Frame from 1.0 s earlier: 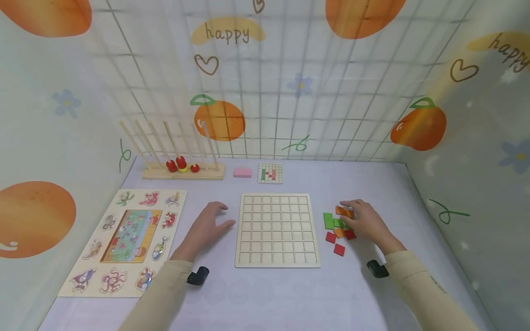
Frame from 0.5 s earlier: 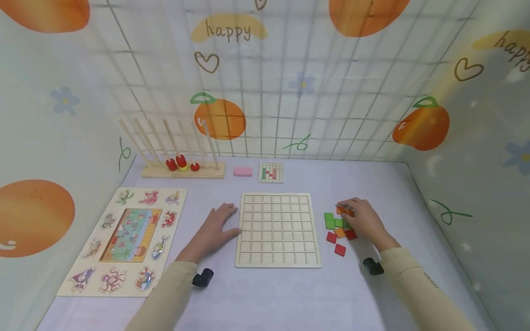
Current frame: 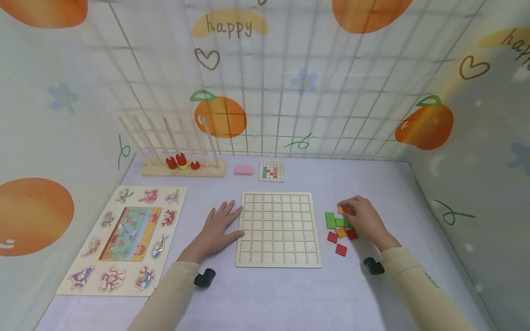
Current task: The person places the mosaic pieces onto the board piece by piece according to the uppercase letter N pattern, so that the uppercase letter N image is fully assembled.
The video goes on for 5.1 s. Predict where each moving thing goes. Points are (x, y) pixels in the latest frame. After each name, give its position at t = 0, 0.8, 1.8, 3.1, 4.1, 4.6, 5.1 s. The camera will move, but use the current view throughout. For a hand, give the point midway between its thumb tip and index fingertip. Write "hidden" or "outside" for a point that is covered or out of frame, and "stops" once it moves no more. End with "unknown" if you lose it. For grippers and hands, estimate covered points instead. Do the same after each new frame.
orange square tile: (341, 210) (340, 209) (341, 206) (314, 215) (292, 215) (286, 215) (287, 215)
right hand: (339, 211) (338, 210) (339, 205) (313, 213) (290, 213) (285, 213) (284, 216)

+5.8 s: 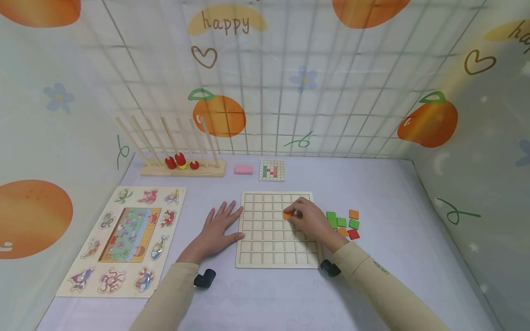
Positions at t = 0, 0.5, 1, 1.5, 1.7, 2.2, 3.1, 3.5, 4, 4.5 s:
right hand: (284, 216) (286, 215) (290, 216) (301, 216) (311, 216) (337, 213) (351, 214) stops

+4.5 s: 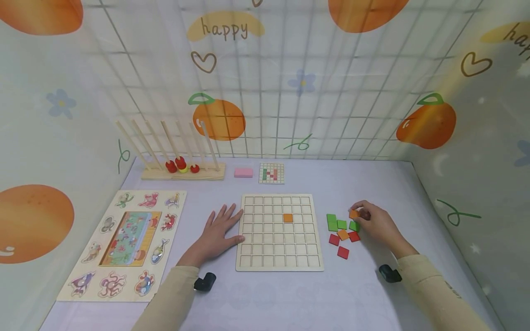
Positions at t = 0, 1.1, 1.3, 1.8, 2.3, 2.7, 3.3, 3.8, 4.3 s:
orange square tile: (354, 214) (353, 213) (353, 213) (353, 213) (348, 215) (340, 217) (324, 223) (308, 228) (296, 228)
right hand: (351, 215) (351, 212) (352, 212) (350, 211) (345, 213) (338, 216) (322, 223) (308, 226) (293, 228)

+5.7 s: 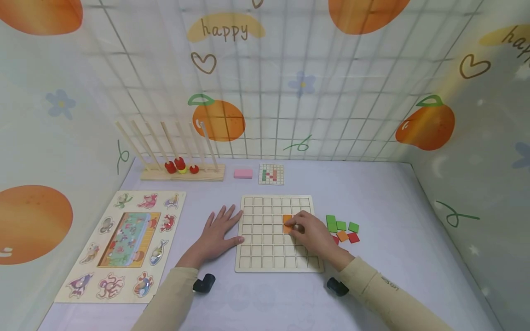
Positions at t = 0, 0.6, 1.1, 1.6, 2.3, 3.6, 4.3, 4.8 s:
right hand: (285, 230) (286, 230) (293, 232) (312, 234) (337, 236) (340, 236) (339, 232) (339, 229)

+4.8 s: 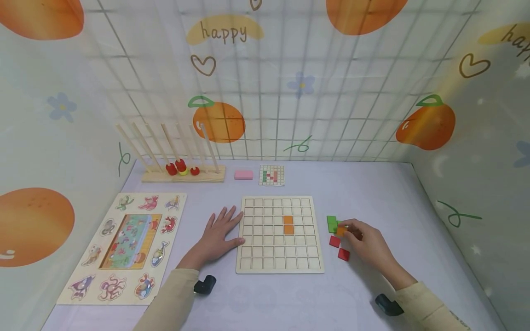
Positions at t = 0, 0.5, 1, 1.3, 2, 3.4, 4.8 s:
orange square tile: (341, 231) (336, 229) (322, 233) (312, 236) (295, 239) (289, 240) (289, 240)
right hand: (339, 230) (335, 228) (321, 232) (310, 234) (293, 239) (287, 242) (291, 241)

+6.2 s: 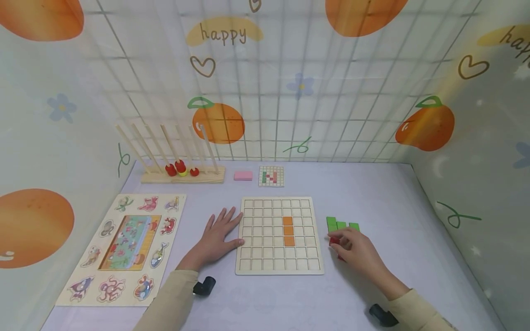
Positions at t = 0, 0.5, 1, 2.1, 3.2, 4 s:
red square tile: (334, 241) (334, 241) (334, 241) (330, 238) (306, 241) (294, 247)
right hand: (329, 242) (331, 242) (330, 243) (326, 238) (305, 241) (293, 247)

